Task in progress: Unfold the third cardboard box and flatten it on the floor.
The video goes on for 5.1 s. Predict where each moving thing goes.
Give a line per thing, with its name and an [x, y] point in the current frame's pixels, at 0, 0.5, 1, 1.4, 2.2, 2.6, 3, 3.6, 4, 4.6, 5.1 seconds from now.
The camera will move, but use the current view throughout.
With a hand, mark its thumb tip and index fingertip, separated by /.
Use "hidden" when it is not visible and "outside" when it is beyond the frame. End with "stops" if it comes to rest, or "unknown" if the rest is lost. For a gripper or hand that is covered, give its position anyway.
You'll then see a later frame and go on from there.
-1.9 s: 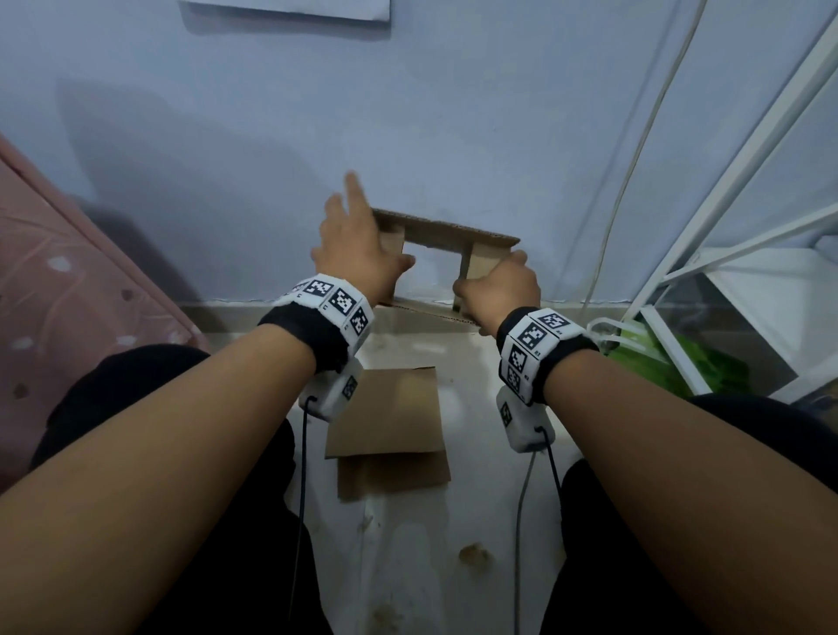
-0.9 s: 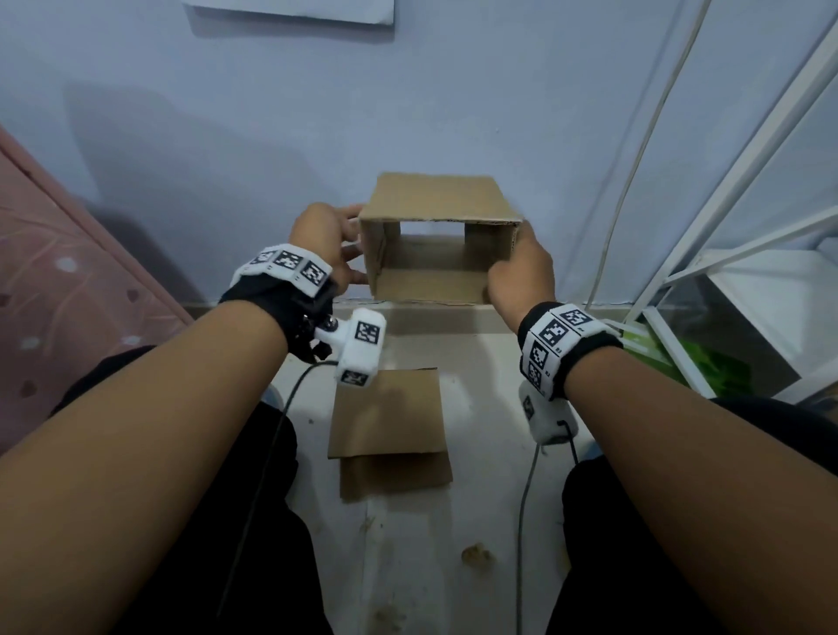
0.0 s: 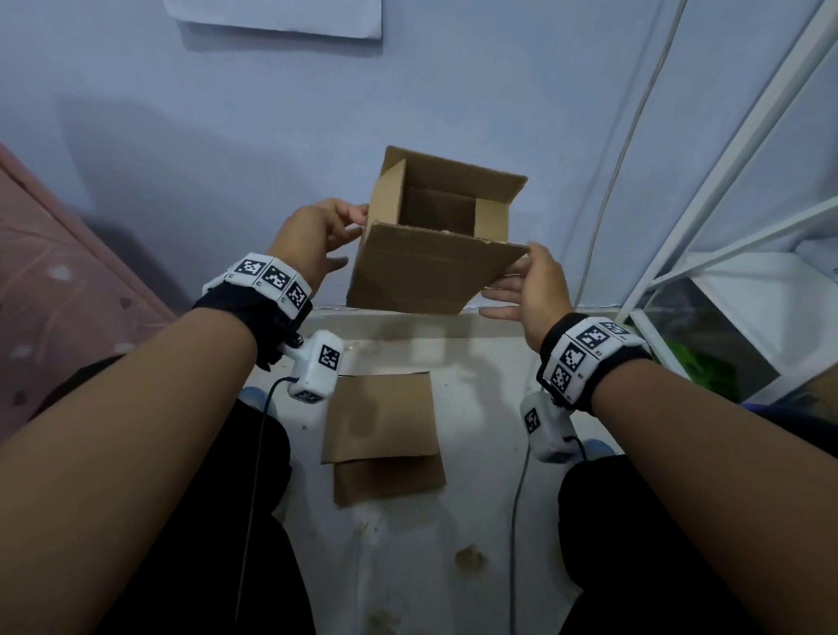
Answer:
brown cardboard box: [435, 233] [434, 273] [441, 275] [442, 269] [442, 289] [430, 270] [429, 281] [407, 259] [394, 260] [419, 242] [423, 288]
left hand: [349, 237]/[363, 226] [387, 261]/[366, 245] [378, 258]/[387, 245] [373, 256]/[391, 235] [407, 269]/[412, 272] [373, 255]/[377, 268] [377, 262]/[362, 270] [366, 189]/[347, 218] [364, 191]/[338, 219] [343, 213]/[357, 213] [385, 316]/[370, 300]
right hand: [523, 250]/[490, 274] [462, 272]/[486, 280] [487, 297]/[489, 307] [495, 273]/[492, 274] [470, 285]/[481, 277] [477, 281]/[485, 287] [486, 288]/[491, 290] [468, 283]/[469, 282] [457, 283]/[467, 289] [500, 246]/[482, 254] [472, 295]/[469, 279]

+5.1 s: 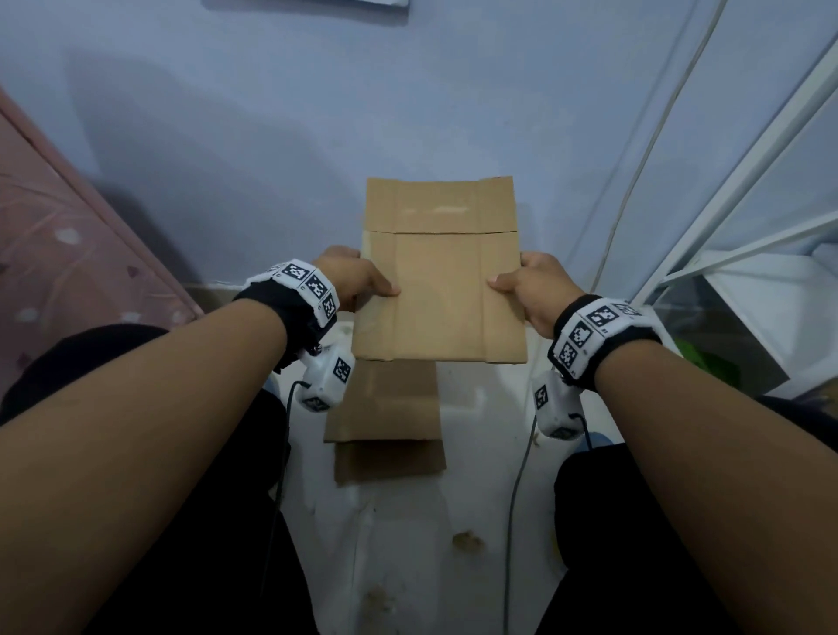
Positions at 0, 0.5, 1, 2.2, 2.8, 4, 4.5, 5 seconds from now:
brown cardboard box: [440, 271] [446, 224] [453, 229] [412, 315] [385, 400] [417, 373] [416, 385] [419, 393]
stack of flattened cardboard boxes: [386, 419] [386, 419] [386, 419] [386, 419] hidden [422, 341] [420, 354] [422, 363]
left hand: [401, 297]/[385, 280] [402, 263]/[397, 255] [366, 240]/[385, 229] [381, 303]/[356, 302] [369, 408]/[354, 401] [387, 370]/[379, 351] [383, 389]/[375, 369] [384, 393]/[375, 375]
right hand: [489, 280]/[487, 264] [508, 254]/[508, 240] [533, 233]/[509, 235] [462, 321]/[460, 287] [419, 405]/[413, 399] [458, 394]/[451, 382] [457, 406]/[449, 397] [459, 416]/[453, 409]

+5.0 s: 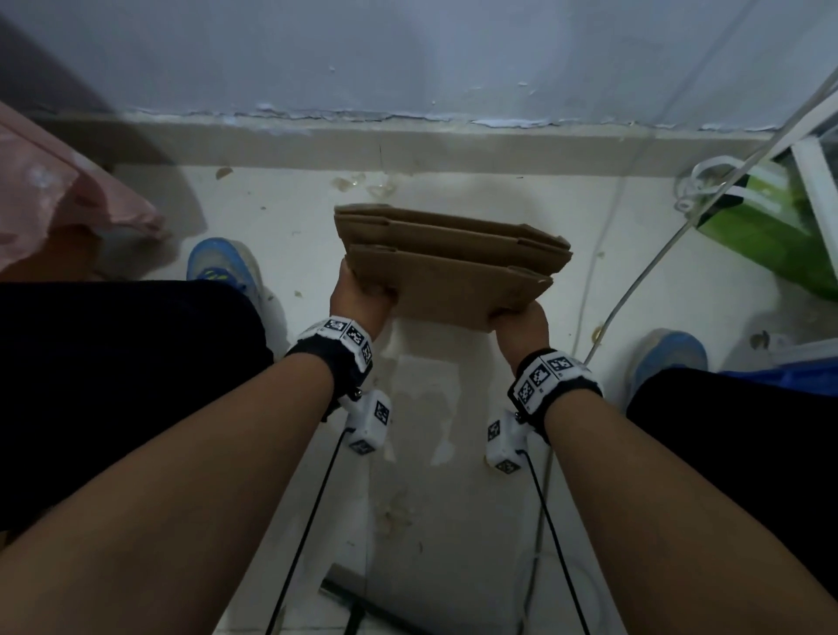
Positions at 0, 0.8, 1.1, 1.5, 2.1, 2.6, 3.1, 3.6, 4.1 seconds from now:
brown cardboard box: [445, 288] [443, 310] [435, 325] [427, 343] stops
stack of flattened cardboard boxes: [450, 245] [443, 307] [435, 323] [427, 343] stops
left hand: [395, 292]/[380, 262] [388, 284]/[388, 267] [394, 333]/[372, 289] [400, 345]/[379, 304] [423, 349]/[415, 315] [425, 370]/[416, 332] [421, 369]/[415, 335] [422, 383]/[415, 351] [424, 365]/[419, 333]
right hand: [502, 318]/[494, 309] [529, 289]/[507, 277] [480, 346]/[486, 299] [466, 351]/[470, 318] [432, 351]/[442, 315] [433, 369]/[445, 337] [433, 361]/[444, 325] [431, 371]/[440, 338] [433, 365]/[439, 331]

